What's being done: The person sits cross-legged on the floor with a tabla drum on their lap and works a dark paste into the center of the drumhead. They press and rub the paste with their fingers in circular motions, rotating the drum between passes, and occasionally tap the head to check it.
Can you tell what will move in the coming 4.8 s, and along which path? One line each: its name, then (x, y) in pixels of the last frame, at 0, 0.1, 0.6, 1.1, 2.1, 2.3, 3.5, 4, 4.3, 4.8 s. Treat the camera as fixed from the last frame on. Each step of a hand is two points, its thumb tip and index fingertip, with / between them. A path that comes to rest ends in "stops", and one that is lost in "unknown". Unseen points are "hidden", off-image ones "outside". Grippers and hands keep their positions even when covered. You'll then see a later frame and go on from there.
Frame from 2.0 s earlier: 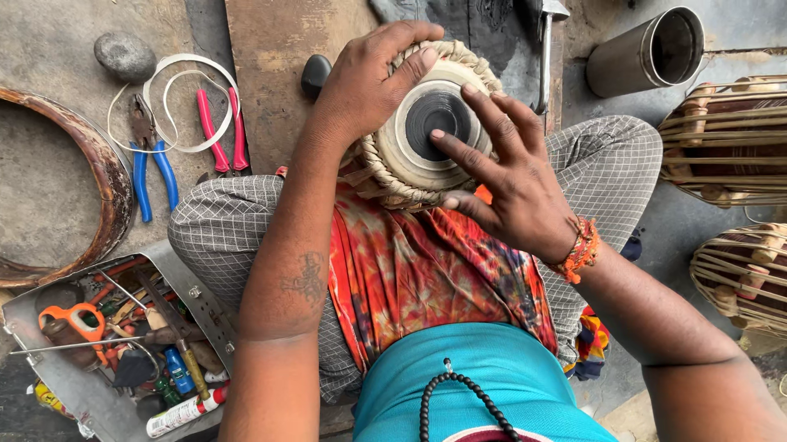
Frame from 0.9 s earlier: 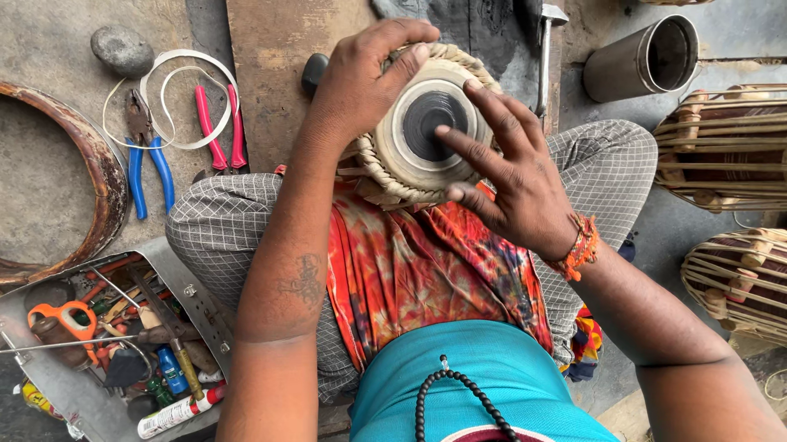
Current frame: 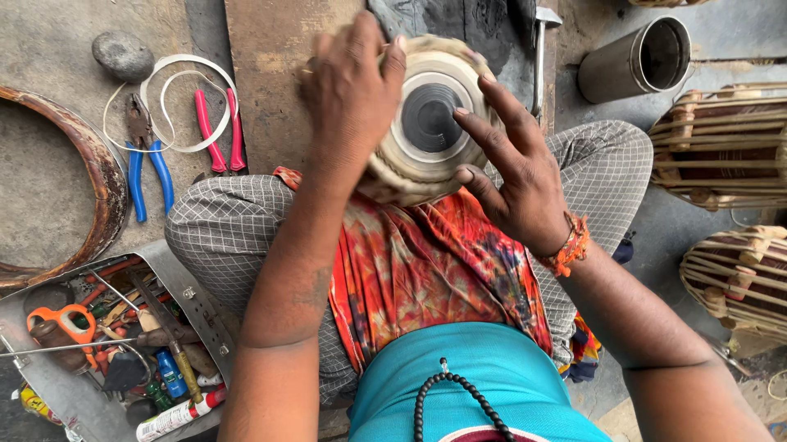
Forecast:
small tabla drum with braided rim and black center: (425, 119) (428, 121) (429, 127) (427, 127) (424, 125) (427, 121) (430, 132) (428, 135) (427, 133) (429, 123)
left hand: (401, 38)/(381, 33) (407, 42)/(386, 25) (415, 57)/(425, 37) (402, 42)/(373, 25) (408, 45)/(403, 38) (408, 46)/(391, 16) (422, 55)/(418, 21) (415, 54)/(421, 48) (413, 53)/(420, 46) (395, 38)/(383, 40)
right hand: (448, 172)/(453, 110) (446, 176)/(450, 114) (431, 194)/(426, 130) (448, 174)/(450, 118) (444, 172)/(447, 115) (443, 179)/(444, 118) (439, 205)/(433, 140) (430, 210)/(428, 144) (429, 207)/(432, 141) (444, 167)/(459, 97)

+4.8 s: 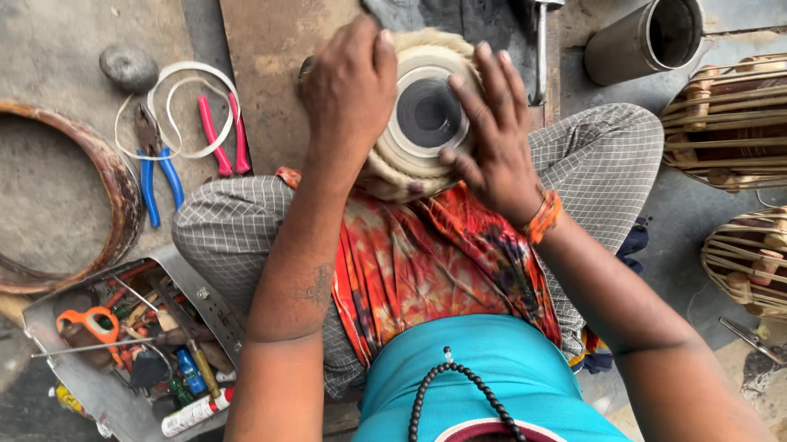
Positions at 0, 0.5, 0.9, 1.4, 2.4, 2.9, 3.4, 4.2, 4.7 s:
left hand: (386, 31)/(375, 34) (414, 41)/(422, 26) (399, 35)/(384, 38) (419, 45)/(422, 27) (403, 37)/(378, 0) (416, 50)/(427, 31) (408, 45)/(415, 29) (410, 39)/(418, 23) (420, 42)/(417, 22)
right hand: (440, 159)/(452, 87) (434, 186)/(427, 125) (461, 162)/(456, 102) (433, 193)/(428, 128) (443, 177)/(438, 114) (432, 185)/(432, 123) (426, 192)/(429, 123) (431, 179)/(438, 111) (425, 209)/(423, 138)

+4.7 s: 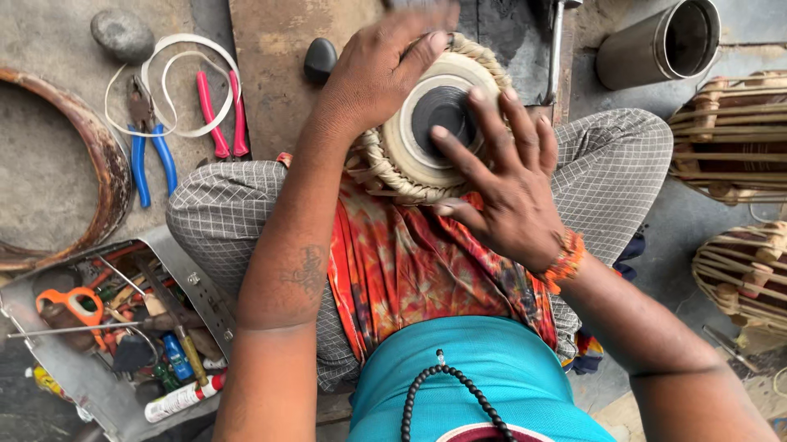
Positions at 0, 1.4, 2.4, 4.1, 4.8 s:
left hand: (438, 30)/(435, 8) (416, 26)/(421, 18) (414, 26)/(415, 24) unknown
right hand: (431, 204)/(434, 131) (429, 183)/(436, 111) (431, 183)/(437, 115) (449, 195)/(451, 123) (439, 186)/(446, 118)

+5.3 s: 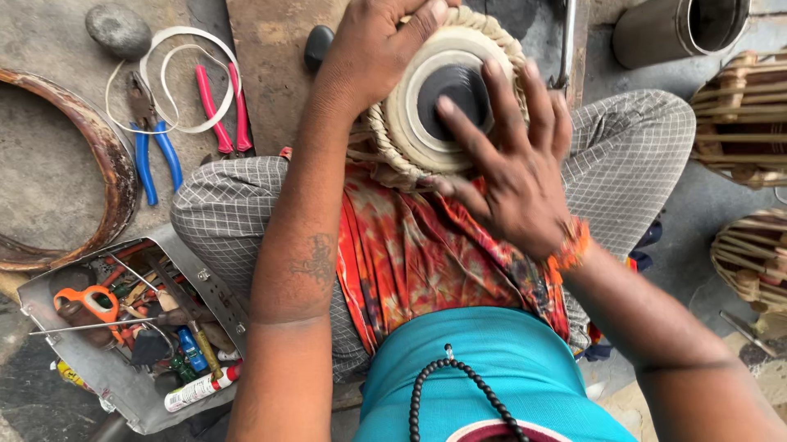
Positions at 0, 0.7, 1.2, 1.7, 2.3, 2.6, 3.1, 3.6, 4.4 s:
small tabla drum with braided rim and black center: (448, 99) (446, 95) (433, 98) (424, 121) (401, 124) (398, 114) (398, 101) (419, 91) (393, 70)
left hand: (442, 6)/(442, 11) outside outside/(402, 6) (395, 7)/(389, 40) (368, 12)/(368, 43) outside/(367, 29) outside/(364, 14) (472, 72)/outside (478, 123)/(478, 55)

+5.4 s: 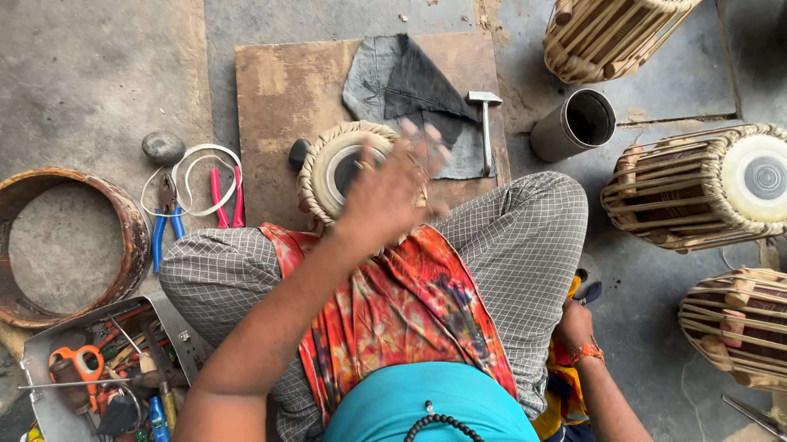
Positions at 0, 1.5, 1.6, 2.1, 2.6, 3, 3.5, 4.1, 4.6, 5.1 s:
small tabla drum with braided rim and black center: (360, 180) (364, 189) (364, 188) (356, 181) (365, 188) (365, 188) (365, 188) (366, 188) (368, 181) (382, 187)
smooth black polishing stone: (299, 153) (299, 153) (299, 153) (299, 153) (321, 161) (342, 169) (373, 180) (537, 276) (490, 222) hidden
left hand: (428, 189)/(418, 128) (420, 191)/(394, 133) (423, 182)/(391, 119) (441, 212)/(429, 152) (337, 124)/(320, 89) (331, 148)/(323, 138) (389, 181)/(394, 159) (405, 158)/(365, 95) (407, 184)/(401, 135) (349, 133)/(338, 132)
right hand: (541, 305)/(550, 295) (535, 310)/(539, 302) (540, 307)/(547, 300) (549, 307)/(556, 300) (540, 320)/(543, 315) (543, 304)/(544, 296) (543, 253)/(533, 228) (523, 256)/(537, 253) (479, 205)/(488, 205) (371, 166)/(372, 155)

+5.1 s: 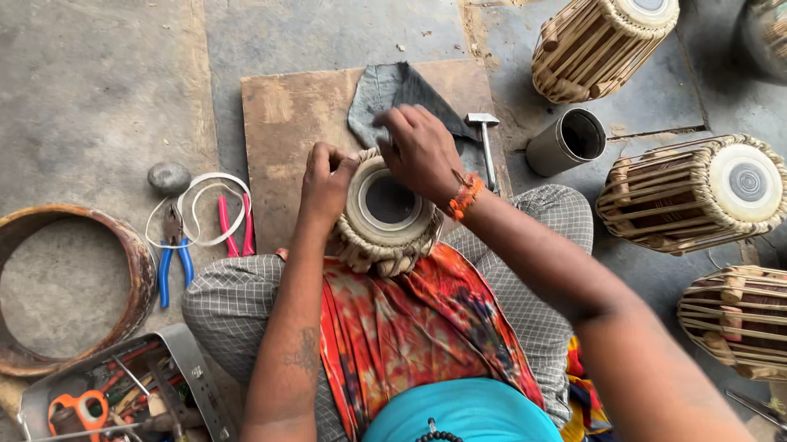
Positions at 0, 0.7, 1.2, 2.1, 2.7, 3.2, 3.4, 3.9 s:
left hand: (353, 158)/(342, 157) (359, 159)/(354, 161) (357, 162)/(368, 150) (363, 148)/(381, 153) (368, 149)/(374, 157) (364, 150)/(369, 158) (357, 152)/(353, 166) (367, 162)/(373, 153)
right hand: (381, 189)/(381, 177) (361, 231)/(356, 213) (360, 215)/(362, 194) (362, 200)/(354, 177) (368, 238)/(362, 219) (361, 213)/(365, 193) (367, 237)/(371, 219) (363, 252)/(369, 235)

